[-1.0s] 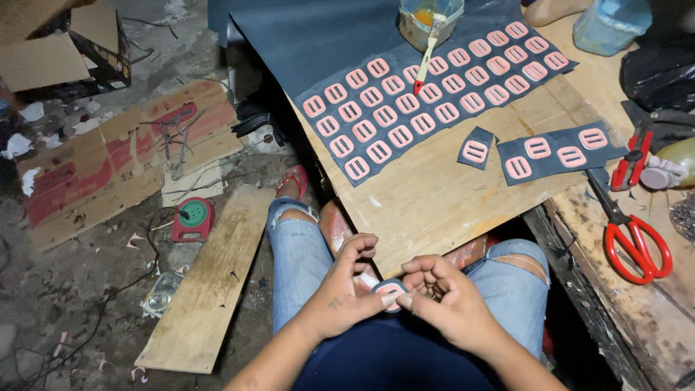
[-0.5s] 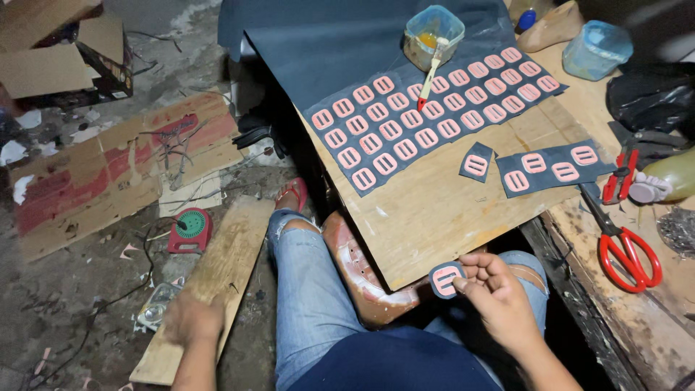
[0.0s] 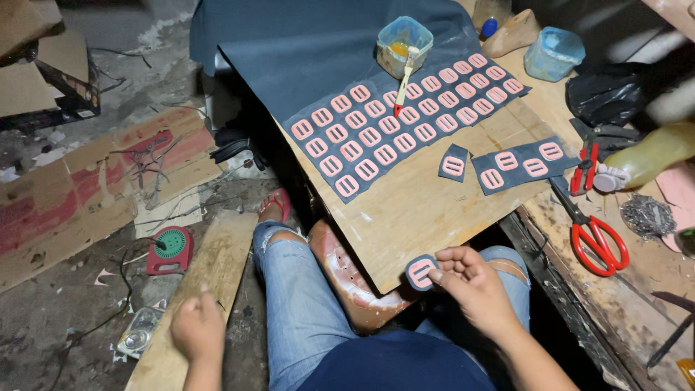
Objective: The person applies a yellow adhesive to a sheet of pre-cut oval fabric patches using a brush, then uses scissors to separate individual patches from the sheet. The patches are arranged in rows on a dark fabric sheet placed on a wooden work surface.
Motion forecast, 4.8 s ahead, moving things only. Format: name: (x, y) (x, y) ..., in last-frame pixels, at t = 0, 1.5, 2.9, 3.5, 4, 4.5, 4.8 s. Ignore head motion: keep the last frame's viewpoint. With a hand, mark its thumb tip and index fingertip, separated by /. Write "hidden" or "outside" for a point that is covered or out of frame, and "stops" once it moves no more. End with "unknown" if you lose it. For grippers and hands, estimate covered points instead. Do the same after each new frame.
small dark fabric patch with pink buckle: (422, 273) (433, 258) (356, 263) (337, 223) (305, 198) (330, 203) (334, 203)
large dark fabric sheet with rows of pink buckles: (378, 106) (378, 96) (379, 58) stops
hammer with wooden handle: hidden hidden outside outside (497, 245) (432, 206) (424, 188)
left hand: (206, 277)/(208, 306) (366, 65)/(357, 55) (346, 261)/(348, 250) (333, 219)/(328, 207) (303, 199)/(299, 195) (325, 202)/(326, 196) (330, 199)/(330, 194)
right hand: (438, 274)/(438, 258) (449, 237)/(437, 233) (516, 271)/(521, 262) (681, 333)/outside (542, 243)/(491, 237) (445, 229)/(440, 203) (409, 214)/(418, 209)

